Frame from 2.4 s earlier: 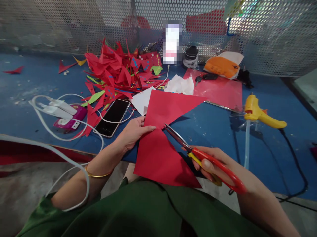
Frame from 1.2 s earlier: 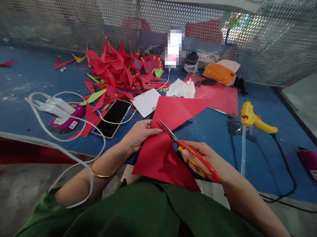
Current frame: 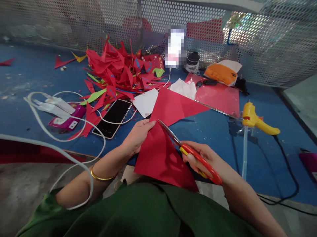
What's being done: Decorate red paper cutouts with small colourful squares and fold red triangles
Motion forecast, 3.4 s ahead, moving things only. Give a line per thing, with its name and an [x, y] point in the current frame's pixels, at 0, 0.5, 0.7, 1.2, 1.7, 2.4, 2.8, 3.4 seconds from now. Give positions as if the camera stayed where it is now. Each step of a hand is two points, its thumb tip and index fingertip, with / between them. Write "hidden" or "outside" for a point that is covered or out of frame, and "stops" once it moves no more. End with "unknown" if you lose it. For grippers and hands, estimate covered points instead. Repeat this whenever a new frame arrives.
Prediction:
scissors with red and yellow handles: [188, 151] [183, 147] [180, 145] [179, 144] [180, 145] [178, 144] [196, 152] [200, 144]
folded red paper triangle: [161, 159] [159, 159] [159, 158] [158, 158] [158, 159] [157, 158] [158, 160] [156, 124]
red paper offcut: [176, 107] [177, 109] [177, 109] [176, 107] [176, 107] [178, 108] [182, 113] [182, 113]
left hand: [159, 123]/[163, 122] [160, 125]/[163, 126] [158, 126]/[163, 126] [159, 125]/[163, 125] [158, 125]/[162, 125] [158, 126]/[163, 125] [158, 125]/[162, 125] [142, 98]/[144, 94]
right hand: [183, 154]/[177, 154] [177, 149]/[180, 155] [172, 147]/[176, 152] [171, 150]/[167, 144] [174, 154]/[168, 143] [170, 147]/[170, 148] [188, 151]/[187, 138] [202, 142]/[197, 137]

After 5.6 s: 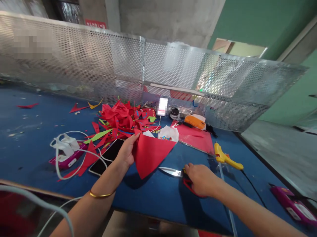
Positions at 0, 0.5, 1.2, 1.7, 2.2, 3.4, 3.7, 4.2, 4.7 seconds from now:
scissors with red and yellow handles: [182, 175] [212, 163] [194, 150] stops
folded red paper triangle: [151, 152] [144, 157] [163, 177] [169, 189] [171, 202] [165, 186] [168, 190] [172, 171] [168, 172]
left hand: [142, 135]/[144, 136] [129, 135]/[131, 135] [154, 145]/[154, 145] [165, 184]/[162, 179] [161, 175]/[163, 176] [158, 179]/[157, 176] [144, 183]/[152, 179] [143, 180]/[145, 183] [144, 182]/[144, 185]
right hand: [194, 181]/[187, 174] [210, 166]/[213, 167] [182, 153]/[178, 154] [181, 181]/[180, 180] [193, 202]/[181, 207] [183, 197]/[166, 185] [184, 196]/[169, 183] [177, 183]/[178, 181] [177, 185]/[181, 174]

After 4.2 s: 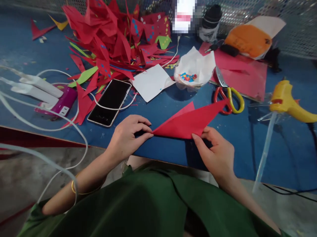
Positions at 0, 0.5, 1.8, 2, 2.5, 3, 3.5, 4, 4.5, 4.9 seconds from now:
folded red paper triangle: [191, 122] [184, 122] [182, 123] stops
left hand: [151, 131]/[153, 134] [152, 134]/[152, 136] [152, 133]/[151, 138] [151, 134]/[151, 138] [150, 133]/[150, 138] [151, 134]/[149, 138] [153, 136]/[167, 134] [164, 152]/[170, 139] [170, 156]/[169, 138] [167, 155]/[168, 138]
right hand: [195, 135]/[195, 132] [194, 136]/[201, 125] [192, 134]/[201, 120] [191, 133]/[200, 120] [192, 134]/[202, 119] [191, 134]/[201, 119] [191, 134]/[200, 120] [191, 134]/[201, 121] [197, 146]/[200, 130] [174, 158]/[169, 141]

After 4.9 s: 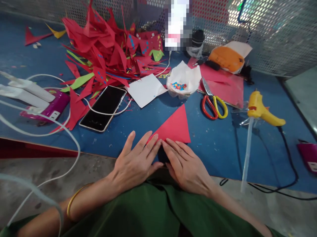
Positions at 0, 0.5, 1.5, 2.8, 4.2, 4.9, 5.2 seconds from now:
folded red paper triangle: [175, 128] [174, 129] [175, 128] [188, 119] [172, 115] [168, 120] [180, 111]
left hand: [161, 159]/[162, 142] [162, 159]/[162, 141] [157, 162]/[158, 144] [170, 34]/[178, 67] [177, 80]/[169, 91] [173, 71]/[171, 84] [189, 95]/[181, 100]
right hand: [168, 162]/[163, 145] [178, 161]/[176, 145] [166, 165]/[165, 144] [213, 89]/[202, 93] [235, 100]/[221, 93] [188, 108]/[182, 111] [202, 103]/[195, 105]

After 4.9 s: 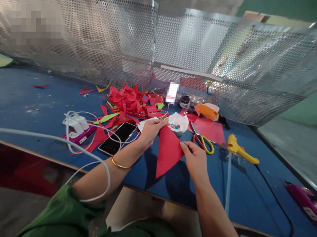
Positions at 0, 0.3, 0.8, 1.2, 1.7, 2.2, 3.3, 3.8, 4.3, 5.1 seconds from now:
folded red paper triangle: [168, 150] [176, 144] [181, 132] [178, 132] [171, 125] [179, 126] [183, 152] [195, 141] [185, 138] [199, 142]
left hand: [171, 120]/[170, 126] [181, 134]/[177, 136] [182, 137]/[177, 140] [181, 133]/[178, 136] [175, 124]/[172, 124] [167, 119]/[165, 119] [179, 135]/[178, 136] [172, 127]/[168, 131] [168, 120]/[168, 123] [173, 130]/[170, 135]
right hand: [181, 142]/[178, 144] [190, 139]/[187, 141] [184, 141]/[185, 139] [178, 144]/[178, 141] [178, 142]/[177, 143] [195, 139]/[193, 139] [183, 133]/[184, 138] [193, 124]/[194, 127] [180, 121]/[183, 124] [195, 126]/[196, 127]

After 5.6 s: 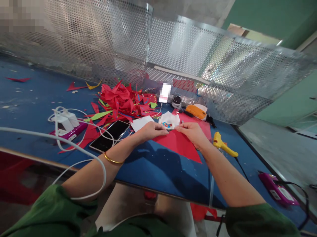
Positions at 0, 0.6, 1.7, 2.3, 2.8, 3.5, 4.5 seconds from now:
folded red paper triangle: [179, 143] [165, 114] [169, 125] [164, 144] [165, 150] [202, 138] [161, 163]
left hand: [168, 132]/[167, 134] [156, 117]/[157, 118] unknown
right hand: [174, 128]/[176, 129] [188, 115]/[181, 123] [177, 127]/[179, 129] [188, 150]/[188, 148] [175, 168]/[165, 157] [184, 160]/[175, 144] [169, 171]/[162, 164]

